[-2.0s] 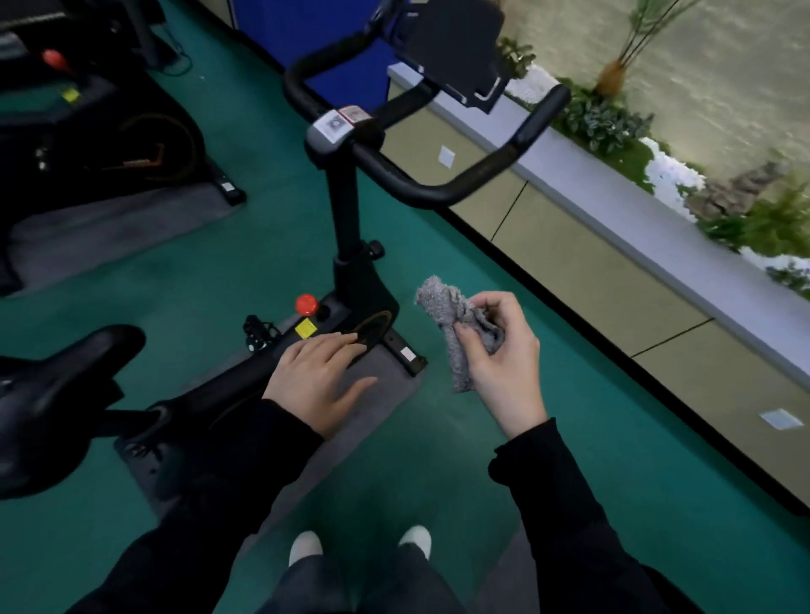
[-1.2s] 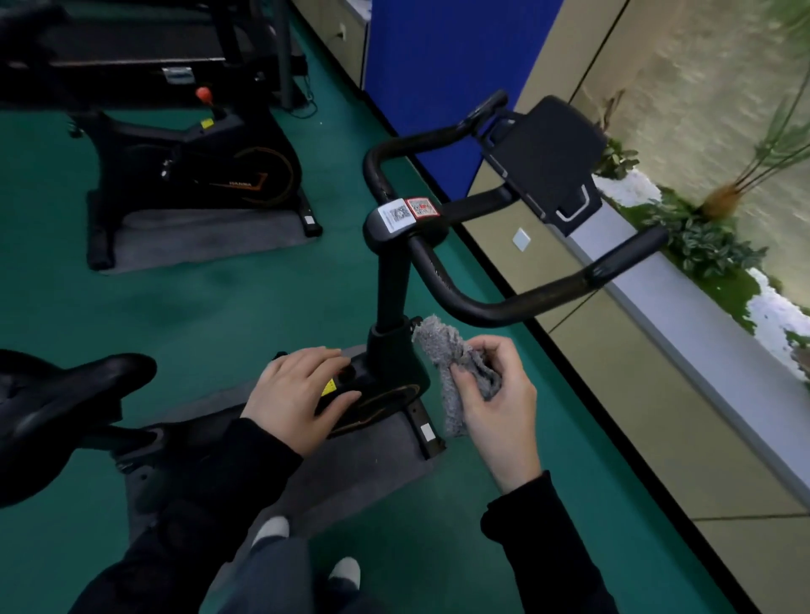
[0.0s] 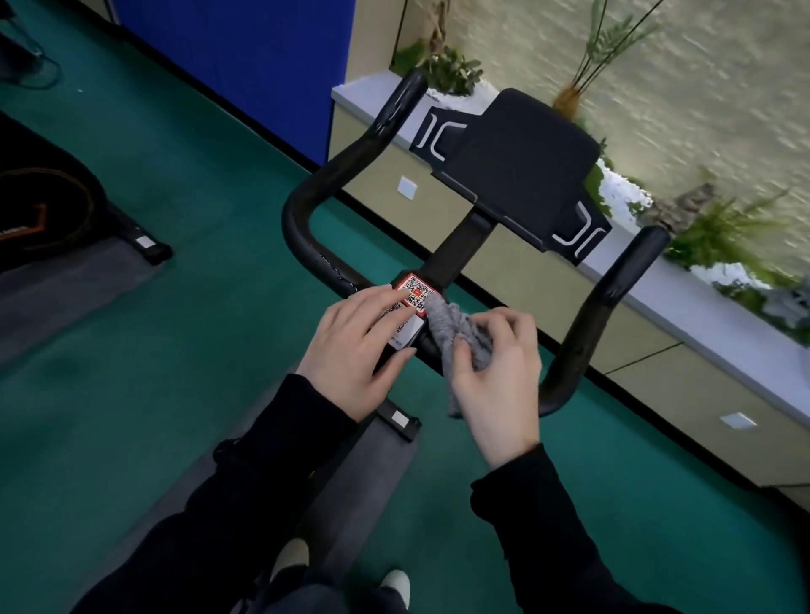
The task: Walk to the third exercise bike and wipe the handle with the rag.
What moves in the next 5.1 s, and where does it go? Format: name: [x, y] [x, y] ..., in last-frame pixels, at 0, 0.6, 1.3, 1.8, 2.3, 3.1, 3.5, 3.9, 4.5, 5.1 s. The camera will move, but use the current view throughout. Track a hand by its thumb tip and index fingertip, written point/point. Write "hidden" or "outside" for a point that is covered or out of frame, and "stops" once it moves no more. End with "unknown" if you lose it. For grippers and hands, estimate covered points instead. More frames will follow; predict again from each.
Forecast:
gray rag: [457, 341] [456, 341] [458, 353] [486, 376] [484, 370] [511, 390] [511, 415] [450, 440] [419, 400] [446, 419]
left hand: [407, 346]/[406, 310] [404, 346]/[407, 308] [405, 345]/[407, 307] [419, 346]/[416, 310] [438, 375]/[437, 302] [436, 365]/[434, 306] [437, 359]/[436, 310] [426, 331]/[436, 311] [418, 326]/[436, 312] [417, 327]/[434, 312]
right hand: [463, 339]/[467, 324] [449, 347]/[459, 328] [451, 354]/[460, 332] [480, 381]/[492, 360] [470, 339]/[466, 338] [505, 374]/[501, 359] [492, 419]/[544, 404] [431, 444]/[439, 432] [414, 383]/[411, 370] [440, 398]/[443, 399]

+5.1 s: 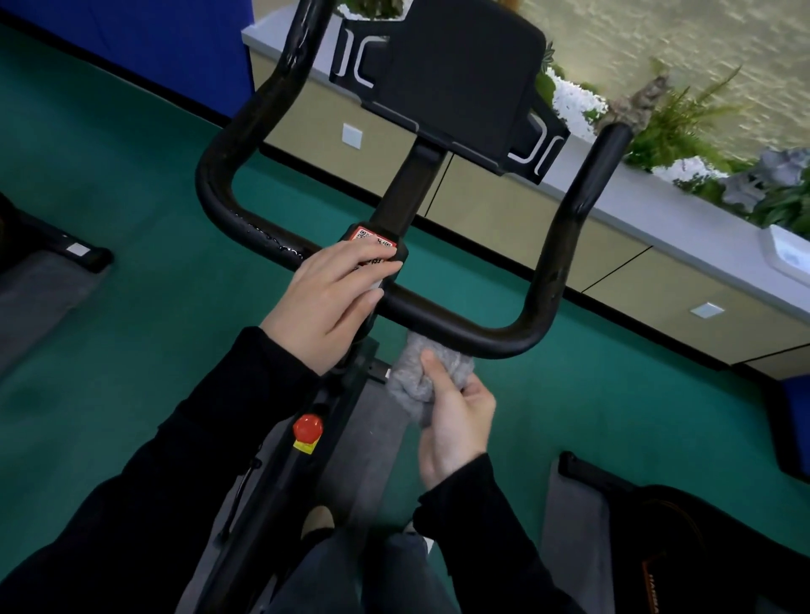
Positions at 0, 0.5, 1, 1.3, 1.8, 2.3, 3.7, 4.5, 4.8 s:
gray rag: [428, 375] [425, 377] [396, 351] [426, 359] [479, 375] [561, 376] [564, 315] [550, 308] [513, 274]
left hand: [376, 285]/[394, 265] [377, 285]/[394, 265] [374, 281]/[394, 263] [375, 281]/[395, 264] [430, 313]/[428, 283] [448, 330]/[441, 304] [453, 318]/[442, 303] [462, 318]/[443, 304] [507, 346]/[477, 326]
right hand: [417, 354]/[420, 355] [417, 355]/[419, 351] [396, 326]/[396, 336] [429, 331]/[429, 353] [475, 347]/[478, 350] [544, 352]/[554, 365] [543, 319]/[555, 307] [531, 314]/[543, 300] [500, 287]/[505, 271]

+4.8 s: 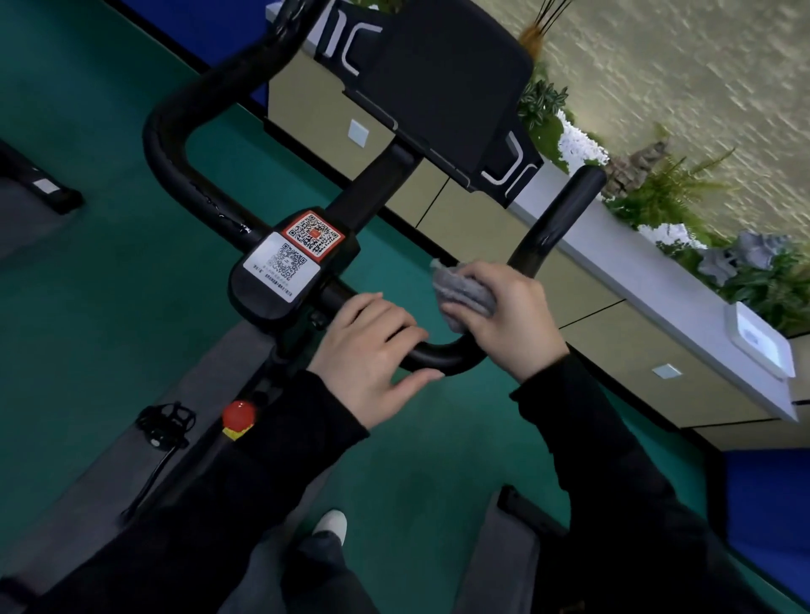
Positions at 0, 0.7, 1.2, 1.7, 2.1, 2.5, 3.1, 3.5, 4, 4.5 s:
gray rag: [462, 292] [459, 292] [518, 367] [456, 378] [469, 364] [485, 381] [508, 362] [517, 342] [531, 307] [525, 308]
left hand: [439, 364]/[415, 339] [440, 368]/[418, 341] [443, 360]/[418, 340] [446, 360]/[421, 338] [445, 359]/[419, 337] [458, 361]/[435, 332] [472, 354]/[453, 333] [474, 353]/[454, 337] [481, 356]/[457, 340] [491, 358]/[461, 337]
right hand: [447, 303]/[455, 288] [450, 308]/[462, 292] [515, 357]/[529, 356] [448, 381]/[457, 339] [462, 370]/[474, 331] [478, 382]/[502, 355] [504, 356]/[519, 342] [508, 345]/[514, 331] [517, 308]/[523, 292] [507, 311]/[517, 291]

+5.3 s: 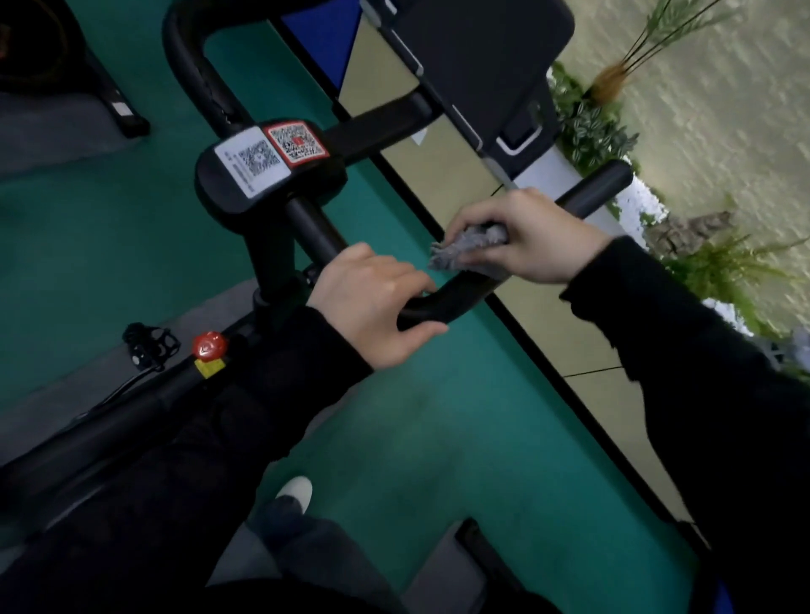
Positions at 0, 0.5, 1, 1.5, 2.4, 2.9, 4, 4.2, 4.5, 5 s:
gray rag: [471, 249] [462, 250] [483, 233] [517, 296] [475, 299] [500, 311] [550, 244] [554, 228] [537, 238] [527, 229]
left hand: [448, 323]/[428, 295] [445, 323]/[427, 291] [446, 323]/[425, 296] [448, 320]/[427, 298] [453, 324]/[425, 301] [500, 290]/[482, 252] [492, 299]/[482, 264] [500, 292]/[489, 256] [505, 287]/[493, 247] [503, 286]/[496, 241]
right hand: [453, 259]/[446, 246] [444, 267]/[436, 258] [473, 240]/[464, 235] [513, 294]/[533, 276] [473, 299]/[477, 275] [501, 296]/[505, 276] [541, 251]/[559, 232] [555, 238]/[567, 213] [544, 240]/[550, 217] [539, 231]/[534, 196]

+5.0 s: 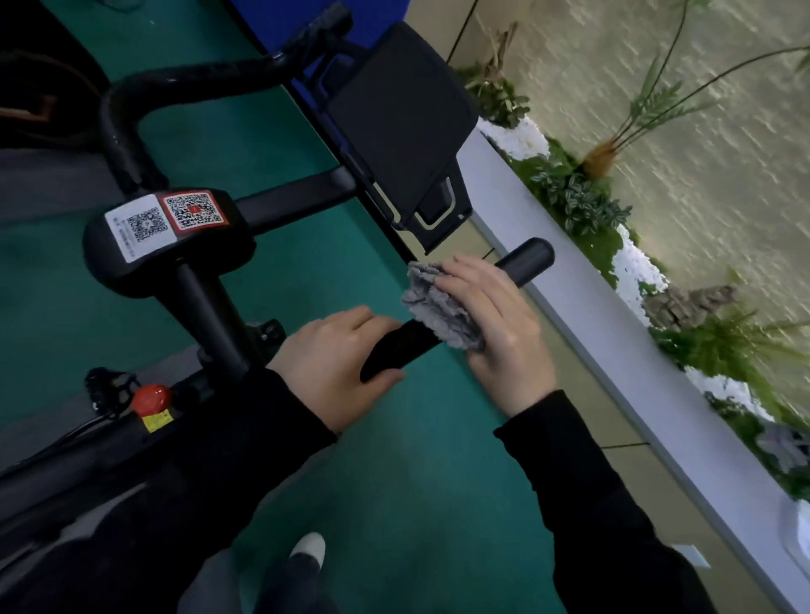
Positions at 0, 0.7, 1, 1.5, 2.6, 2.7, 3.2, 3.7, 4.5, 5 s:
gray rag: [442, 305] [509, 278] [494, 272] [448, 295] [463, 270] [478, 255] [520, 270] [474, 331] [486, 311] [493, 300]
left hand: [408, 365]/[407, 316] [409, 368]/[408, 321] [404, 372]/[403, 324] stops
right hand: [457, 307]/[446, 272] [530, 289]/[538, 270] [482, 281]/[507, 265] [456, 299]/[460, 286] [468, 268]/[470, 258] [491, 256]/[495, 246] [521, 292]/[537, 282] [471, 342]/[476, 339] unknown

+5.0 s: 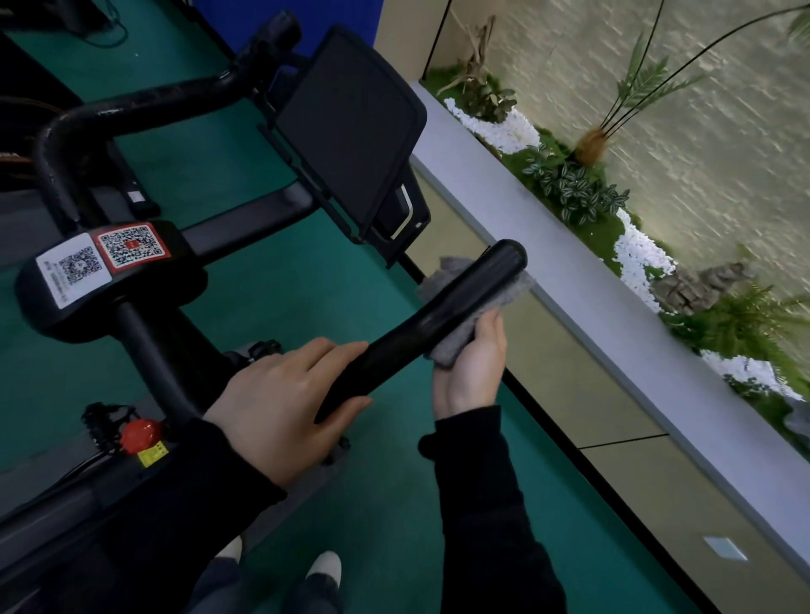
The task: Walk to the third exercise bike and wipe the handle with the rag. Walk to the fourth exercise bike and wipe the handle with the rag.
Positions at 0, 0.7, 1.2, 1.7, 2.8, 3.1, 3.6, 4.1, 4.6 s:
gray rag: [471, 308] [511, 230] [455, 270] [446, 279] [545, 307] [489, 388] [591, 611] outside outside
left hand: [377, 395]/[365, 348] [369, 394]/[363, 349] [372, 394]/[366, 348] [371, 398]/[363, 347] [370, 403]/[360, 352] [374, 401]/[361, 344] [452, 523]/[439, 448] outside [605, 580]/[603, 531]
right hand: [488, 300]/[470, 278] [526, 233]/[507, 242] [454, 266]/[443, 264] [446, 271]/[438, 266] [558, 307]/[552, 297] [491, 390]/[500, 372] outside/[601, 588] outside outside

